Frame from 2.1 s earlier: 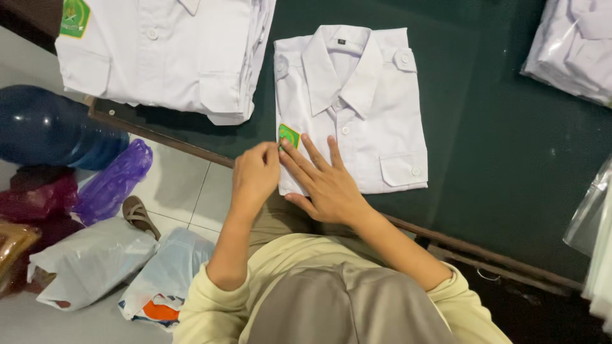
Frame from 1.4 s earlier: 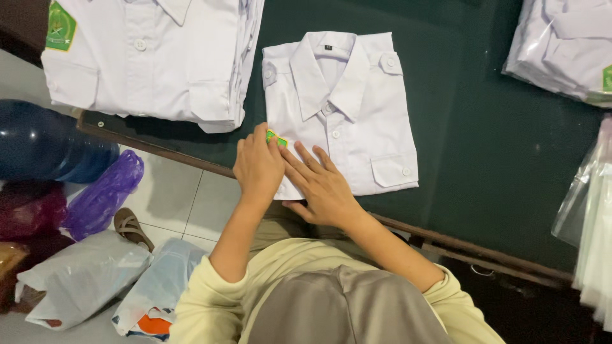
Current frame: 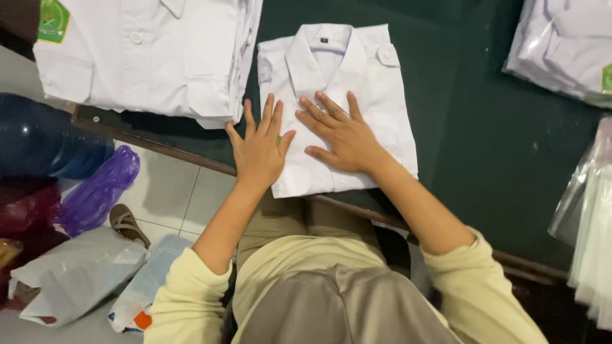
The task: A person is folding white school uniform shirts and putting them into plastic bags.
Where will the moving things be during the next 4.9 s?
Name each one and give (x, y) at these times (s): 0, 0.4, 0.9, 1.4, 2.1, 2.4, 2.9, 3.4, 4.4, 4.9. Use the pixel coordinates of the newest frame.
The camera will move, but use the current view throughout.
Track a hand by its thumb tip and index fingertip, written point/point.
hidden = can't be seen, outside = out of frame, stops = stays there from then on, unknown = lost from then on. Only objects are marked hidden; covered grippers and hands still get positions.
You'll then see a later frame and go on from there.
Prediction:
left hand: (295, 136)/(280, 107) (285, 131)/(275, 107) (345, 142)/(336, 105) (343, 140)/(336, 104) (335, 147)/(340, 115) (327, 158)/(328, 122) (293, 144)/(284, 114) (349, 126)/(337, 87) (336, 117)/(338, 116) (338, 116)/(339, 77)
right hand: (306, 157)/(299, 118) (315, 224)/(302, 183) (356, 162)/(356, 129) (356, 139)/(362, 103) (389, 177)/(394, 154) (385, 180)/(393, 153) (338, 187)/(353, 144) (347, 131)/(358, 122) (376, 96)/(378, 89) (375, 113)/(365, 119)

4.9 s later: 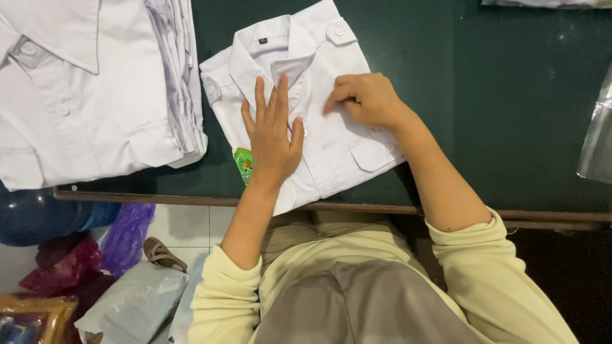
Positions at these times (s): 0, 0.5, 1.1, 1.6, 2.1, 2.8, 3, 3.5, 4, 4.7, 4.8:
folded white uniform shirt: (302, 107) (302, 107) (306, 110) (301, 116) (296, 119) (331, 122) (334, 125) stops
left hand: (299, 122)/(286, 83) (299, 126)/(300, 90) (295, 126)/(299, 122) (288, 135)/(293, 126) (284, 138)/(291, 130) (325, 117)/(331, 104) (304, 46)/(293, 24) (302, 35)/(296, 49) (302, 33)/(290, 51) (277, 34)/(279, 31) (279, 36)/(281, 31)
right hand: (341, 105)/(332, 114) (337, 136)/(325, 135) (352, 57)/(360, 45) (256, 49)/(255, 37) (239, 24)/(235, 11) (332, 47)/(346, 41) (344, 51)/(349, 34) (341, 38)/(358, 32) (342, 31)/(362, 31) outside outside

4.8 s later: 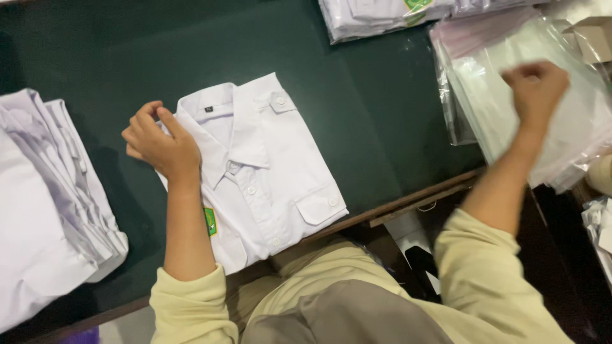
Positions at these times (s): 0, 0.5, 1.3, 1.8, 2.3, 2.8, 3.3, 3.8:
clear plastic bag: (455, 103) (455, 103) (455, 103) (440, 89) (424, 96) (422, 97) (235, 201) (193, 216)
left hand: (160, 117)/(162, 112) (163, 122)/(165, 117) (168, 119)/(172, 114) (168, 117)/(174, 114) (170, 116)/(171, 114) (234, 216)/(186, 180) (202, 283)/(157, 256) (164, 318)/(158, 290)
right hand: (496, 71)/(511, 71) (517, 119)/(523, 120) (534, 95)/(531, 101) (469, 100)/(465, 105) (409, 127)/(418, 115) (432, 136)/(420, 143) (290, 219)/(264, 244) (278, 173)/(291, 134)

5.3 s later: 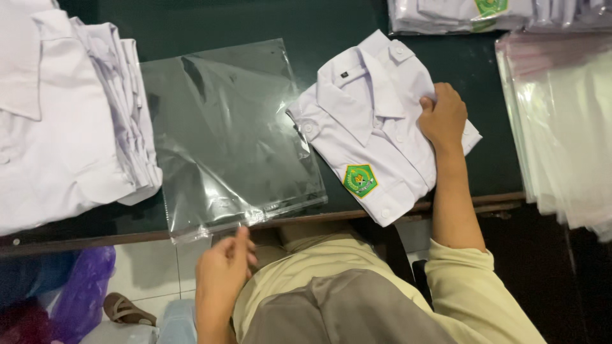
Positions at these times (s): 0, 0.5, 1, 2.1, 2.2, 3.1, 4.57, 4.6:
folded white uniform shirt: (382, 129) (389, 135) (397, 143) (431, 152) (432, 155) (435, 149) (383, 210) (383, 210)
clear plastic bag: (234, 139) (224, 139) (229, 163) (229, 163) (229, 163) (230, 159) (263, 149) (263, 150)
left hand: (244, 232)/(258, 260) (286, 185)/(277, 162) (358, 174)/(350, 159) (405, 163)/(374, 143) (401, 164)/(384, 145) (267, 246)/(274, 203) (327, 188)/(337, 173) (328, 190)/(337, 172)
right hand: (426, 107)/(435, 103) (438, 121)/(446, 114) (411, 122)/(450, 110) (438, 152)/(473, 137) (431, 158)/(460, 131) (428, 157)/(455, 119) (393, 237)/(379, 212) (389, 236)/(375, 212)

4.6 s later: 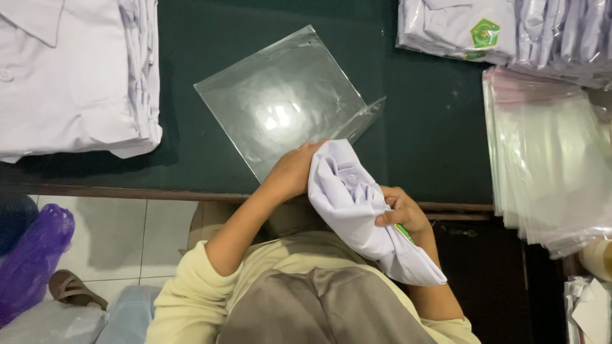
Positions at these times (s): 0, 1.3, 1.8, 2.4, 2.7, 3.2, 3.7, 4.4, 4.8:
folded white uniform shirt: (368, 210) (376, 212) (385, 189) (374, 165) (377, 171) (419, 171) (398, 183) (432, 161) (376, 134)
clear plastic bag: (286, 110) (282, 131) (311, 116) (369, 123) (378, 121) (464, 126) (454, 162) (467, 161) (398, 144)
left hand: (331, 169)/(340, 156) (326, 163)/(337, 152) (348, 208)/(354, 170) (409, 229)/(436, 211) (419, 235)/(445, 218) (427, 263)/(457, 255) (419, 226)/(400, 156) (380, 243)/(365, 192) (324, 188)/(335, 181)
right hand: (376, 228)/(365, 204) (379, 228)/(377, 192) (379, 209)/(382, 180) (376, 206)/(390, 174) (396, 223)/(413, 187) (478, 210)/(481, 151) (401, 189)/(407, 163) (458, 159)/(440, 150) (368, 128)/(378, 101)

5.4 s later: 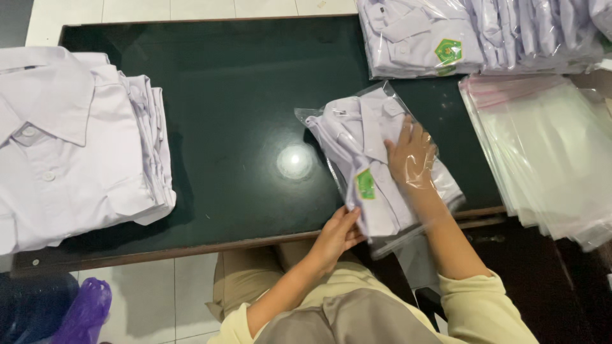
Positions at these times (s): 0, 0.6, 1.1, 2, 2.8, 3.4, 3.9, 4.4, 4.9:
folded white uniform shirt: (381, 162) (382, 162) (380, 161) (385, 172) (365, 171) (351, 122) (272, 132) stops
clear plastic bag: (381, 167) (382, 167) (380, 164) (385, 174) (368, 173) (355, 123) (276, 134) (275, 135) (274, 139)
left hand: (359, 214)/(357, 208) (366, 217)/(363, 217) (353, 216)/(350, 215) (353, 216)/(343, 220) (349, 226)/(344, 223) (392, 256)/(388, 202) (303, 208)/(304, 185) (275, 201)/(285, 180) (290, 198)/(286, 183)
right hand: (388, 146)/(410, 122) (333, 184)/(325, 163) (313, 162)/(307, 141) (332, 170)/(327, 147) (355, 211)/(352, 179) (395, 182)/(375, 171) (352, 184)/(351, 175) (340, 191)/(340, 186) (341, 188)/(338, 183)

